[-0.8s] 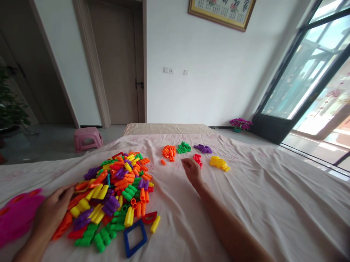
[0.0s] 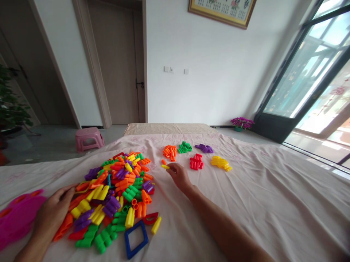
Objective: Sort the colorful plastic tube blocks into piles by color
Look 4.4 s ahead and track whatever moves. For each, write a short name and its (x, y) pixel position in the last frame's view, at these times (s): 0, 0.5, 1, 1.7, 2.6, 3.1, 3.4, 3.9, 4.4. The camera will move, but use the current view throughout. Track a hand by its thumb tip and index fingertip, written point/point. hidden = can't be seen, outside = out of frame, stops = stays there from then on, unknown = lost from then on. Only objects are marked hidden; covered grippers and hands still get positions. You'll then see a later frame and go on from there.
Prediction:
small yellow tube block: (165, 167) (216, 155) (208, 153) stops
orange tube block: hidden hidden (148, 176) (151, 174) (167, 157) (167, 157) hidden hidden hidden
orange multi-tube block: hidden hidden hidden hidden (145, 168) (144, 164) (159, 156) (167, 150) (167, 150)
right hand: (167, 169)/(167, 168) (212, 152)/(215, 157) (180, 161)/(179, 158) (152, 176)/(152, 175) (160, 167)/(156, 162) (143, 165)/(143, 161) (159, 160)/(159, 151) (154, 161)/(151, 160) (148, 165)/(146, 164)

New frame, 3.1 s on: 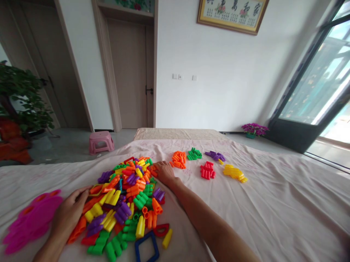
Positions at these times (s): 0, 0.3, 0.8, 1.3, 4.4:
orange multi-tube block: (153, 170) (168, 163) (177, 157) (177, 157) hidden
small orange tube block: hidden hidden (153, 174) (155, 171) (171, 170)
purple multi-tube block: (159, 194) (159, 194) (159, 194) (159, 194) (206, 153)
right hand: (153, 172)/(153, 167) (168, 166)/(169, 157) (163, 168)/(160, 166) (158, 172)/(156, 170) (212, 163)/(210, 166)

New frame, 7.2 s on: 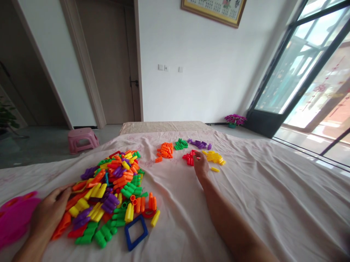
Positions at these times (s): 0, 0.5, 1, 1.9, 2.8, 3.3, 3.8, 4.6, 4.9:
orange double tube block: (153, 202) (153, 202) (156, 182) (165, 153) hidden hidden hidden hidden hidden
green tube block: hidden (144, 195) (144, 195) (144, 195) (147, 183) (176, 152) (179, 146) hidden hidden
green double tube block: hidden hidden hidden (139, 189) (139, 189) (139, 189) (139, 189) (153, 174) (173, 151)
right hand: (194, 155)/(194, 153) (156, 188)/(153, 185) (157, 185)/(155, 178) (160, 170)/(156, 161) (149, 185)/(147, 182) (175, 154)/(176, 155) (171, 155)/(171, 151) (154, 178)/(154, 173) (171, 153)/(172, 152)

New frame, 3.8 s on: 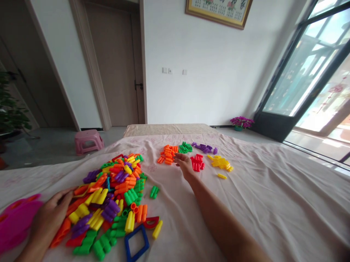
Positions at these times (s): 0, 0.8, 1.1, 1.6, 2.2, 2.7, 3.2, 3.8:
green double tube block: (155, 192) (156, 180) (177, 155) (182, 150) hidden hidden hidden hidden
green multi-tube block: hidden hidden hidden (140, 184) (140, 184) (143, 180) (178, 149) (182, 152)
right hand: (174, 159)/(174, 155) (157, 184)/(157, 178) (175, 158)/(176, 156) (169, 164)/(174, 152) (155, 167)/(154, 166) (143, 177)/(146, 178) (178, 150)/(178, 153) (157, 165)/(156, 163)

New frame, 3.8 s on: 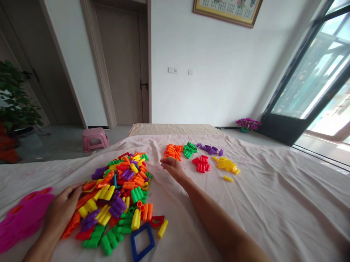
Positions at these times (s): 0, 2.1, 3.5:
single green tube block: hidden (157, 172) (184, 150)
right hand: (162, 165)/(161, 163) (169, 161)/(168, 160) (183, 154)/(183, 148)

